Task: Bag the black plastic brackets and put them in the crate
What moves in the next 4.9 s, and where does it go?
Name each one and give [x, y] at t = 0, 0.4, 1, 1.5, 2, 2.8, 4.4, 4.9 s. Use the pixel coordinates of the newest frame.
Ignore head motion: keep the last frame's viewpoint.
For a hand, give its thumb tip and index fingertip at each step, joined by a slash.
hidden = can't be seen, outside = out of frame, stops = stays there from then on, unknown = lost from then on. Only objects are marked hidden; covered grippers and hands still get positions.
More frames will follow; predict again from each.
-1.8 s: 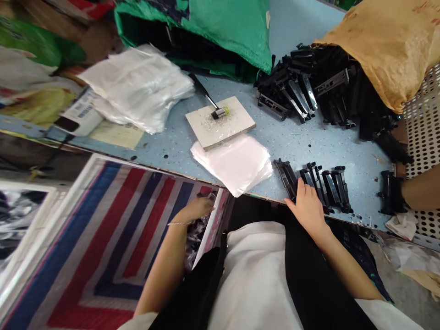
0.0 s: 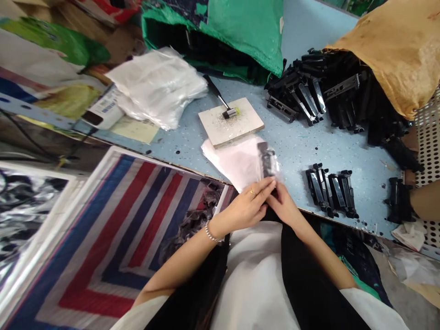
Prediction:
black plastic bracket bunch: [267, 167] [228, 219] hidden hidden hidden hidden hidden hidden
black plastic bracket bunch: [318, 186] [318, 186] [315, 182] [308, 177] [287, 182] [290, 193] hidden hidden
black plastic bracket bunch: [335, 192] [335, 192] [335, 192] [335, 192] [335, 192] [335, 192] [314, 187] [280, 192]
small clear plastic bag: [267, 165] [227, 214] hidden hidden hidden hidden hidden hidden
left hand: [265, 202]/[281, 186] [229, 211]/[237, 210] [195, 205]/[196, 203] [210, 179]/[208, 178] [245, 166]/[247, 166] [250, 169]/[241, 164] [239, 201]/[236, 202] [252, 168]/[248, 169]
right hand: [268, 192]/[265, 183] [283, 198]/[276, 188] [305, 181]/[306, 173] [303, 184]/[303, 176] [294, 194]/[284, 194] [304, 201]/[289, 203] [313, 197]/[321, 185] [293, 198]/[275, 204]

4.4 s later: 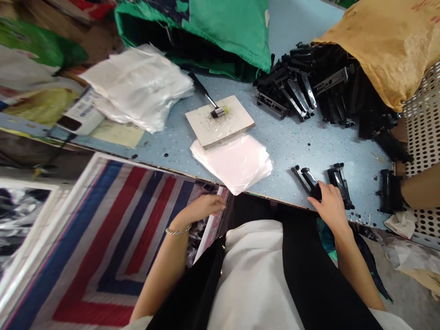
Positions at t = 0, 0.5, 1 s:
black plastic bracket bunch: [308, 183] [272, 190] [264, 186]
left hand: [233, 201]/[230, 202] [244, 167]/[240, 169] [227, 164]/[236, 164]
right hand: [307, 193]/[314, 181] [286, 196]/[268, 202] [272, 185]/[255, 193]

